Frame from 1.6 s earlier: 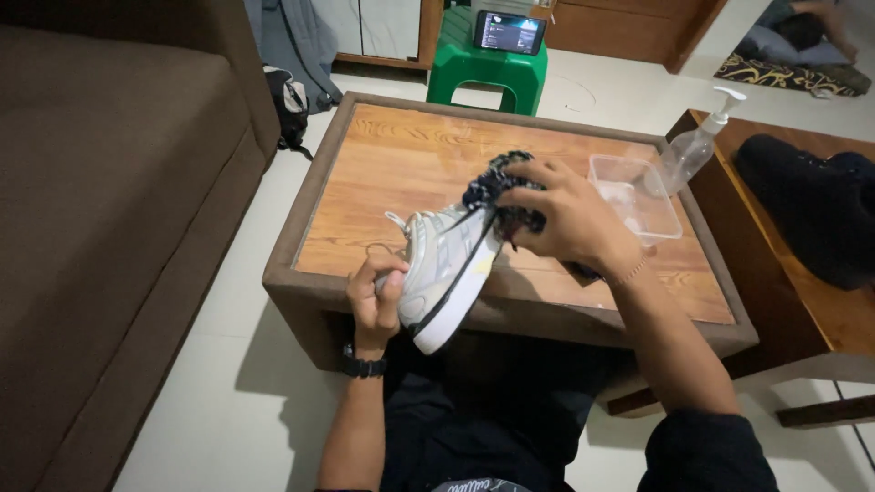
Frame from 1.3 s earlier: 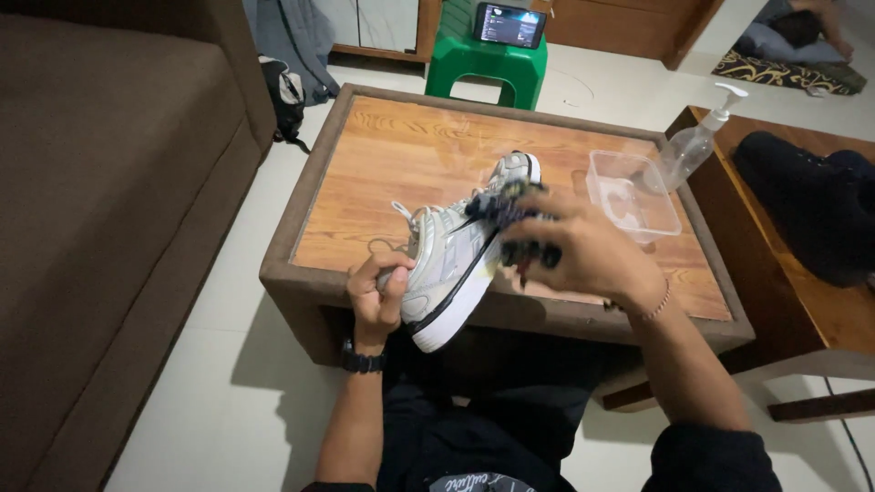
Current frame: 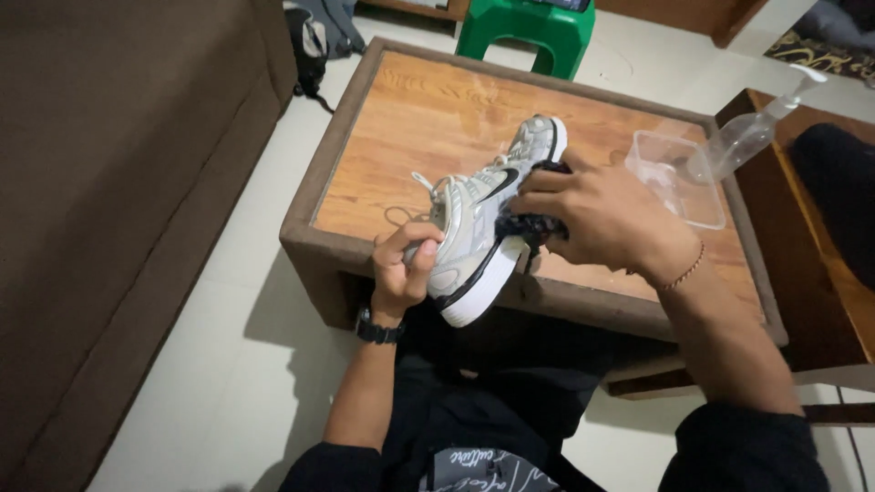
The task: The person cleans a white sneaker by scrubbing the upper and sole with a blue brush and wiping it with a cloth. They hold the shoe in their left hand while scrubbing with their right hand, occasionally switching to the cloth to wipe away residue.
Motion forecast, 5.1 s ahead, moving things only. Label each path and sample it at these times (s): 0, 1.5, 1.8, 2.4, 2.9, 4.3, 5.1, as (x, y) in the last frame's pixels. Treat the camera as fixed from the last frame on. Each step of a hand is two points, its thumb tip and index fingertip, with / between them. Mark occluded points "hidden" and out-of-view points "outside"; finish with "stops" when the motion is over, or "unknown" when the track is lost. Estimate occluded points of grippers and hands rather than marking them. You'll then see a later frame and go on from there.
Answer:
white sneaker: (484, 221) (501, 216) (484, 229) (484, 241) (489, 228) (491, 227) (498, 217)
dark patterned cloth: (533, 212) (420, 332) (564, 216) (513, 206) (569, 145) (549, 145) (557, 279)
right hand: (553, 241)/(527, 210) (438, 391)/(439, 382) (554, 261)/(555, 223) (574, 232)/(490, 200) (548, 177)/(553, 139) (556, 172)/(542, 129) (567, 314)/(544, 285)

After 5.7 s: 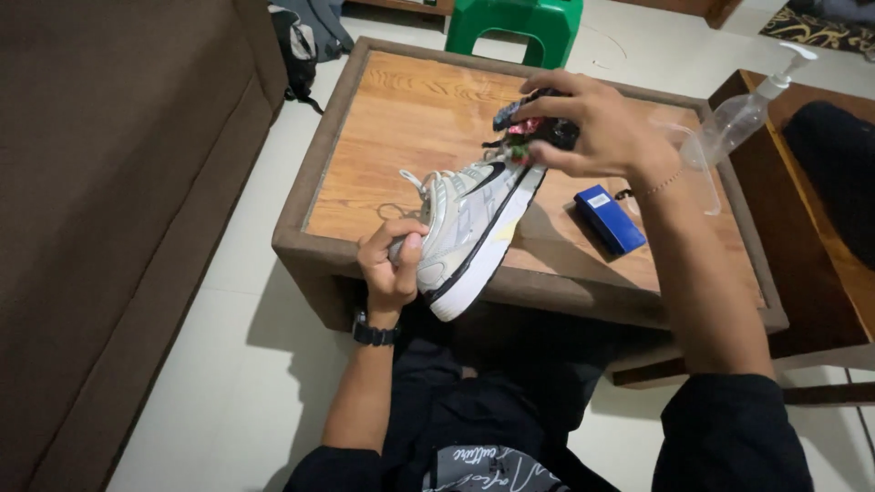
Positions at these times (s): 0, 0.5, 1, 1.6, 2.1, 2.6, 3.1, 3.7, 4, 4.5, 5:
white sneaker: (479, 219) (472, 222) (476, 218) (479, 210) (480, 210) (487, 198) (484, 188) (475, 216) (474, 220) (479, 199) (492, 201)
dark patterned cloth: (533, 126) (524, 163) (549, 162) (575, 118) (547, 159) (527, 203) (491, 282) (534, 118) (531, 136) (501, 235) (481, 346)
right hand: (538, 150)/(522, 117) (522, 187)/(517, 174) (539, 177)/(539, 164) (560, 119)/(557, 105) (543, 162)/(538, 153) (477, 312)/(480, 301) (498, 307)/(484, 301) (513, 150)/(520, 117) (516, 151)/(517, 139) (485, 266)/(482, 248) (507, 393)/(492, 366)

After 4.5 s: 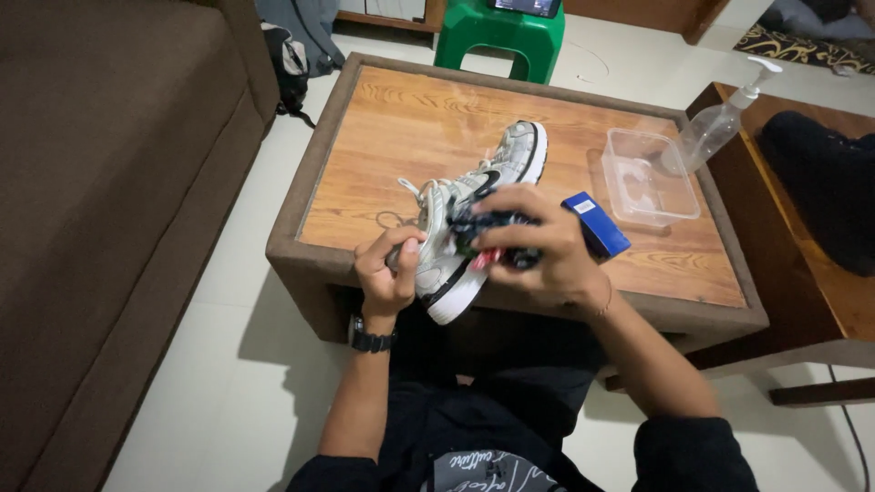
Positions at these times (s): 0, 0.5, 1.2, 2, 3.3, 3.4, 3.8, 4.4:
dark patterned cloth: (492, 235) (473, 336) (558, 125) (571, 136) stops
blue brush: (596, 225) (596, 225) (596, 225) (696, 142) (560, 228) (557, 223) (549, 236) (530, 233)
left hand: (414, 238)/(427, 240) (417, 246)/(427, 239) (413, 246)/(421, 239) (412, 236)/(420, 234) (432, 268)/(411, 204) (429, 267)/(410, 202) (431, 269)/(414, 220) (433, 263)/(431, 228)
right hand: (478, 266)/(475, 249) (501, 383)/(487, 357) (548, 138)/(556, 103) (663, 165)/(665, 128) (526, 255)/(511, 248) (529, 253)/(507, 239) (530, 254)/(515, 246) (517, 242)/(500, 238)

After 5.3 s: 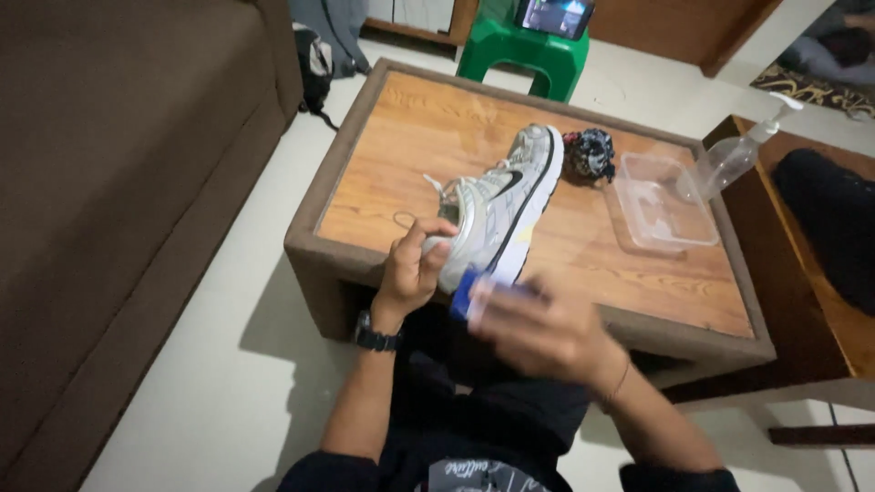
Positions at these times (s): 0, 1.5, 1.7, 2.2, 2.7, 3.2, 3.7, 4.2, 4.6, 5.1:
white sneaker: (495, 212) (488, 216) (488, 215) (486, 224) (483, 228) (482, 225) stops
blue brush: (489, 298) (525, 237) (510, 251) (534, 223) (549, 207) (556, 164) (576, 147) (556, 166) (559, 176) (553, 179)
left hand: (442, 244)/(453, 233) (429, 231)/(448, 234) (427, 231)/(446, 233) (426, 234)/(444, 237) (427, 233)/(445, 240) (420, 232)/(438, 237) (418, 233)/(434, 231) (434, 241)/(426, 226) (429, 238)/(435, 232) (462, 293)/(445, 237)
right hand: (497, 329)/(481, 318) (527, 270)/(518, 262) (512, 280)/(501, 272) (532, 247)/(527, 238) (555, 223)/(539, 219) (555, 191)/(546, 175) (571, 163)/(561, 153) (556, 182)/(543, 171) (559, 192)/(546, 176) (558, 198)/(538, 195)

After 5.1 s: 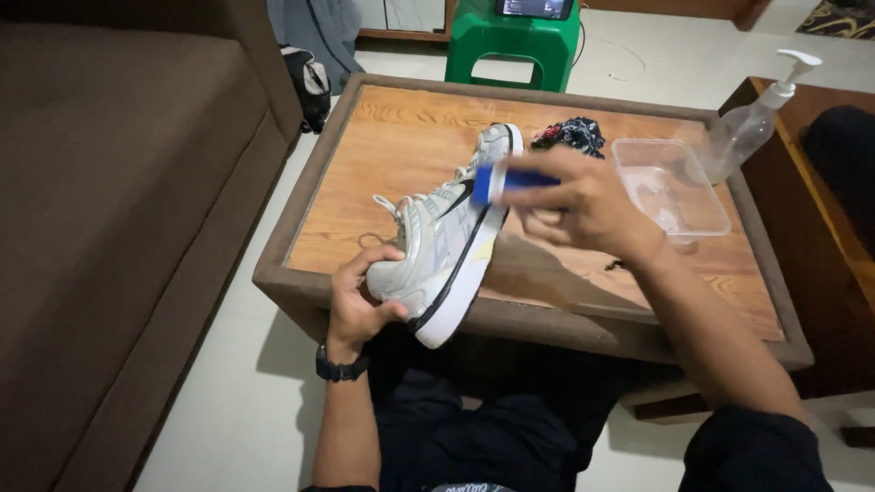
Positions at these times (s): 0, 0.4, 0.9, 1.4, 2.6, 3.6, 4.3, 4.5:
blue brush: (513, 186) (510, 179) (508, 187) (502, 210) (510, 226) (521, 190) (506, 214) (510, 240)
left hand: (420, 321)/(406, 259) (427, 326)/(407, 260) (407, 290)/(404, 257) (385, 275)/(401, 260) stops
right hand: (520, 205)/(498, 204) (515, 202)/(494, 194) (512, 209)/(492, 201) (511, 230)/(496, 235) (524, 243)/(509, 240) (520, 211)/(506, 203) (513, 236)/(498, 228) (528, 260)/(511, 249)

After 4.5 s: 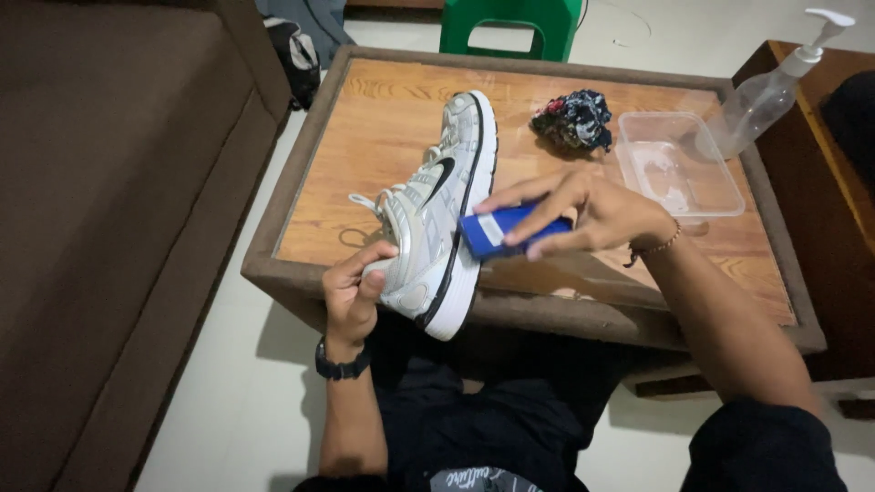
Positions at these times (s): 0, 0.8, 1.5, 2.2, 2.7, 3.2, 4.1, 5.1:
blue brush: (513, 228) (496, 231) (492, 203) (494, 190) (499, 190) (500, 201) (497, 173) (498, 210)
right hand: (532, 249)/(514, 239) (513, 252)/(493, 243) (502, 229)/(485, 224) (502, 215)/(481, 212) (509, 216)/(496, 212) (509, 229)/(492, 221) (496, 202)/(477, 193) (504, 236)/(482, 228)

